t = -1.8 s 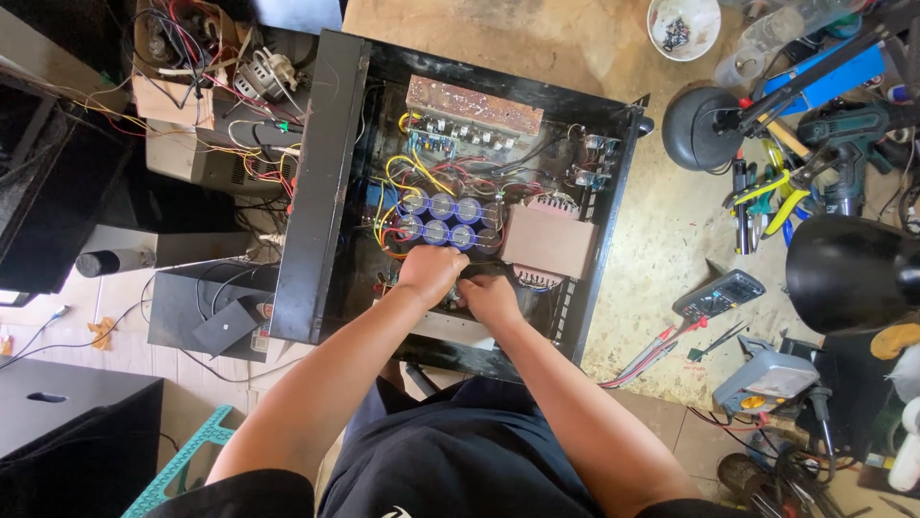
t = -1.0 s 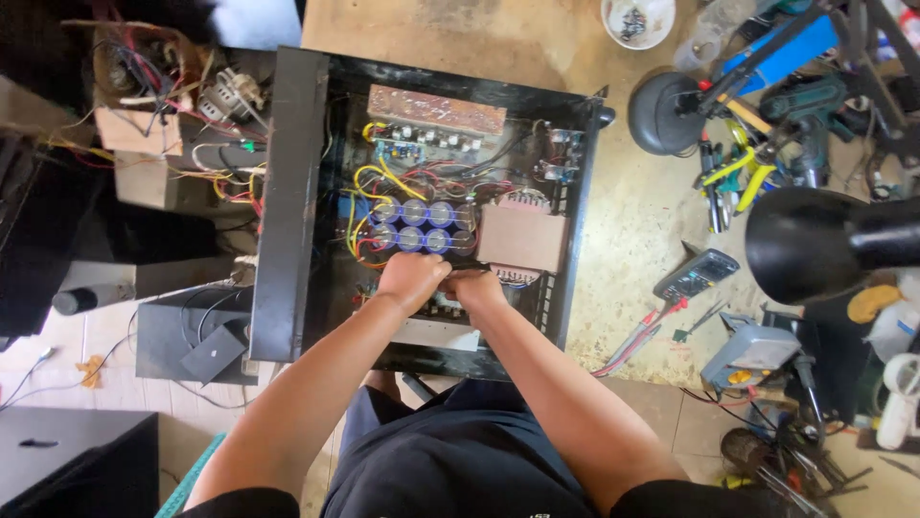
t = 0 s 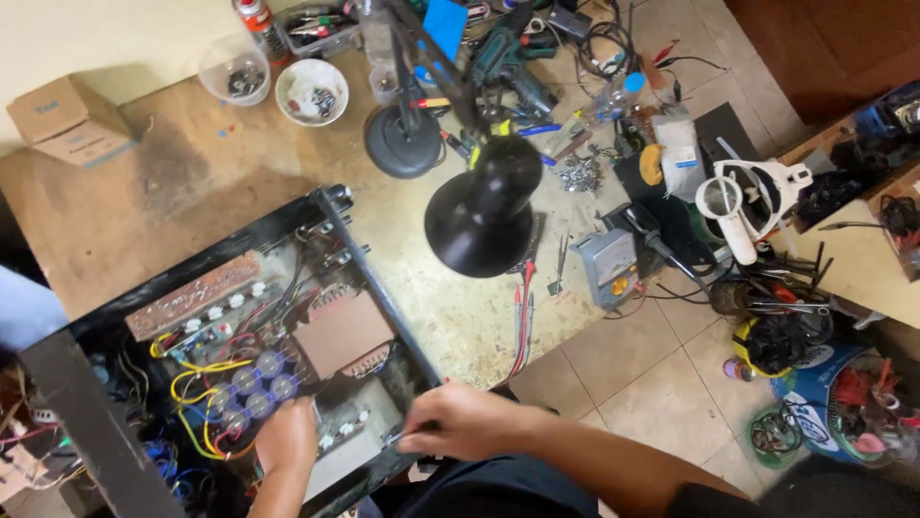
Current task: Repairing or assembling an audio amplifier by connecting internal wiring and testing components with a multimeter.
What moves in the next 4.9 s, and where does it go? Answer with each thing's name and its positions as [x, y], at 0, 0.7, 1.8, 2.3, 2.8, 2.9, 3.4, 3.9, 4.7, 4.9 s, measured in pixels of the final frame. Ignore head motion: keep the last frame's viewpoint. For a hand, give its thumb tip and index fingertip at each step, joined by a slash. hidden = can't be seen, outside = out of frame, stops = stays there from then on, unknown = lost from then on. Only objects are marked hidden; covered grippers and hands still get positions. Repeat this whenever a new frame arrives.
blue-handled wire cutters: [538, 129] [528, 133] hidden [471, 407] [282, 461] [271, 462] [305, 439] [302, 421] [297, 424] [267, 475]
left hand: [301, 414]/[308, 416] [309, 428]/[312, 413] [337, 399]/[329, 406] [315, 396]/[303, 403] [287, 410]/[282, 420] [285, 412]/[281, 420] [297, 392]/[294, 403] [303, 392]/[289, 397] [297, 394]/[285, 397] [218, 480]/[211, 481]
right hand: [404, 432]/[406, 432] [535, 153]/[536, 156] [572, 158]/[573, 152] [498, 378]/[489, 385] [326, 422]/[347, 434] [311, 426]/[333, 434] [333, 438]/[344, 402] [326, 420]/[342, 390] [323, 419]/[337, 394] [309, 466]/[313, 429]

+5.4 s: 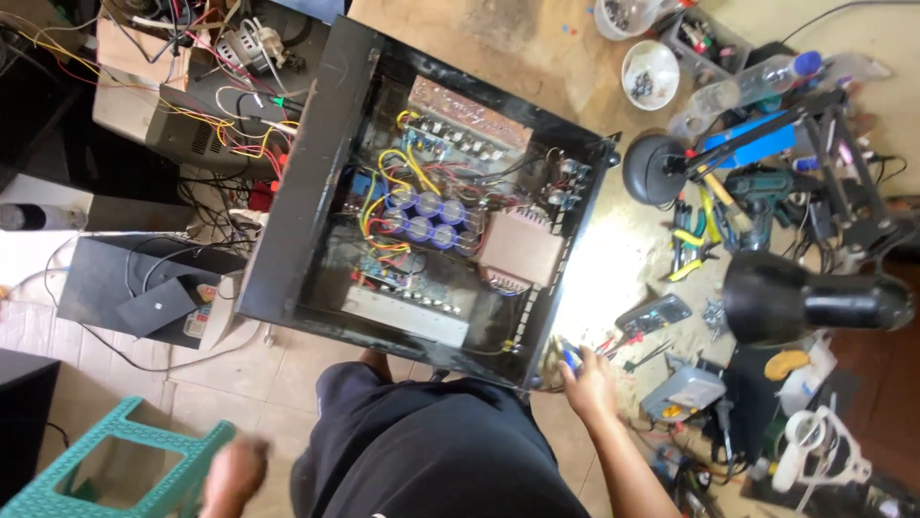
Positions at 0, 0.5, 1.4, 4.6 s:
open black amplifier chassis: [431, 213] [441, 224] [472, 212] [381, 148]
blue-handled wire cutters: [569, 357] [590, 348] stops
left hand: [267, 445]/[259, 455] [253, 310]/[243, 298] [251, 226]/[247, 216] [409, 360]/[399, 329]
right hand: [562, 360]/[582, 347] [631, 156]/[626, 150] [641, 189]/[642, 201] [764, 398]/[768, 377]

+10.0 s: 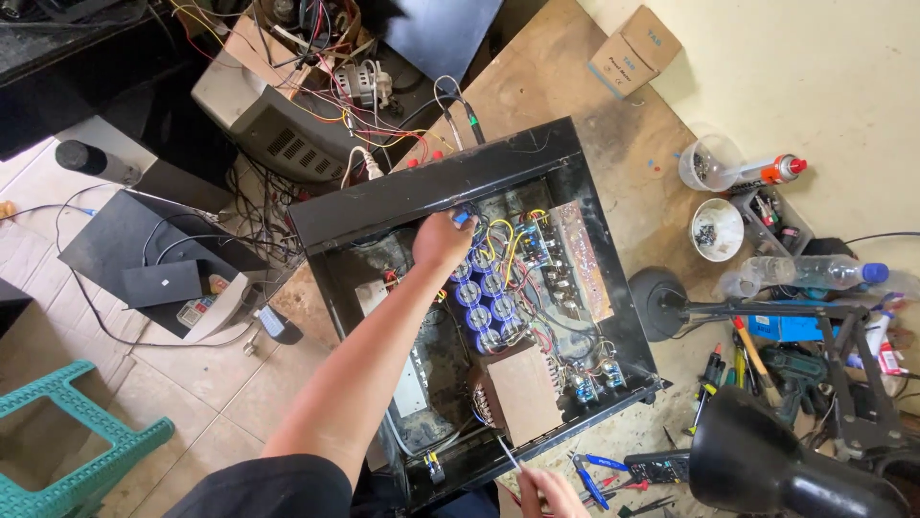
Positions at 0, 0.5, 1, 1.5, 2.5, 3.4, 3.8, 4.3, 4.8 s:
thin white cable tie: [509, 453] [511, 300] [517, 204] hidden hidden hidden hidden hidden hidden
left hand: [475, 218]/[457, 214] [477, 207]/[470, 208] [451, 221]/[450, 235] [454, 217]/[449, 229] [445, 201]/[439, 208] [464, 192]/[455, 206] [462, 192]/[450, 206] [465, 193]/[451, 205] [470, 197]/[454, 207]
right hand: [517, 478]/[515, 468] [520, 321]/[519, 306] [532, 210]/[523, 205] [506, 199]/[500, 198] [493, 207]/[491, 211] [481, 199]/[484, 201] stops

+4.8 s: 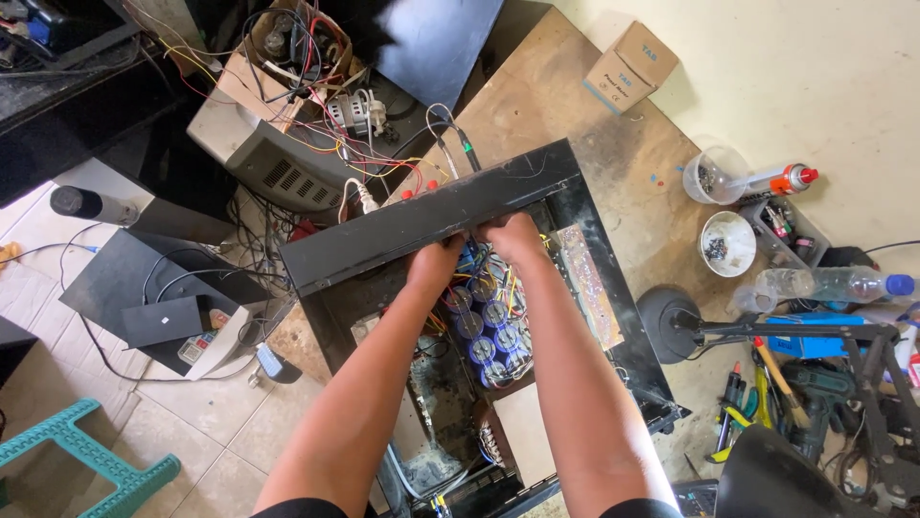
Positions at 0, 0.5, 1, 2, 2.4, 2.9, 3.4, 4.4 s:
left hand: [467, 227]/[452, 237] [472, 220]/[457, 227] [467, 219]/[453, 223] [448, 248]/[451, 270] [458, 245]/[450, 249] [457, 242]/[444, 244] [466, 238]/[464, 232] [470, 239]/[467, 237]
right hand: [475, 233]/[481, 232] [483, 230]/[479, 233] [490, 228]/[491, 233] [481, 232]/[472, 222] [491, 230]/[480, 220] [481, 222]/[481, 221] [496, 229]/[490, 231] [510, 221]/[503, 214]

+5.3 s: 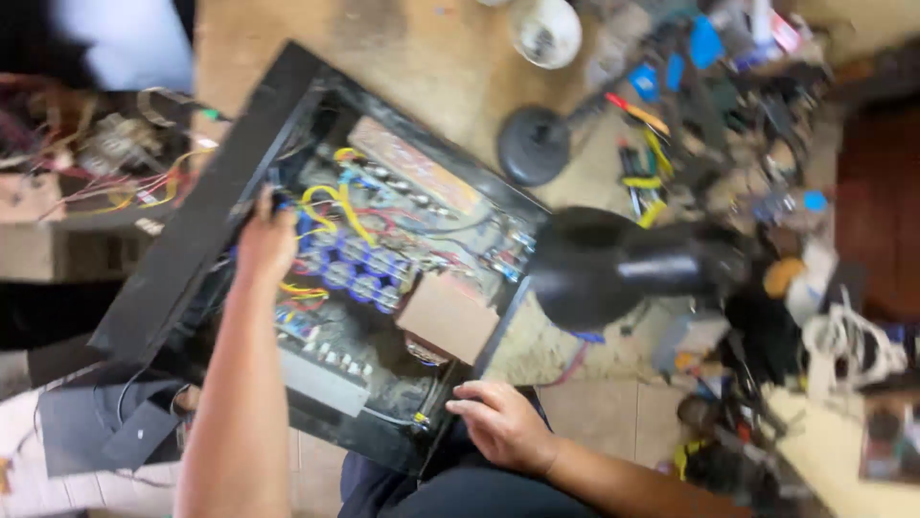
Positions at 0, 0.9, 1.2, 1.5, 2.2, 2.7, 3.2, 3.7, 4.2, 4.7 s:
blue-handled wire cutters: [586, 338] [610, 343] [461, 356] [337, 245] [286, 196] [288, 198] [490, 367] [548, 335] [552, 339] [568, 293]
left hand: [284, 207]/[271, 188] [274, 212]/[279, 199] [271, 206]/[272, 203] [290, 185]/[297, 196] [297, 195]/[293, 190] [292, 200]/[291, 197] [241, 337]/[254, 311] [384, 463]/[382, 464] [339, 464]/[333, 465] [247, 429]/[245, 417]
right hand: [469, 417]/[450, 406] [601, 366]/[612, 356] [469, 365]/[449, 338] [344, 264]/[322, 254] [298, 201]/[308, 179] [300, 208]/[315, 188] [482, 379]/[492, 336] [549, 346]/[564, 324] [533, 366]/[550, 359] [560, 323]/[569, 316]

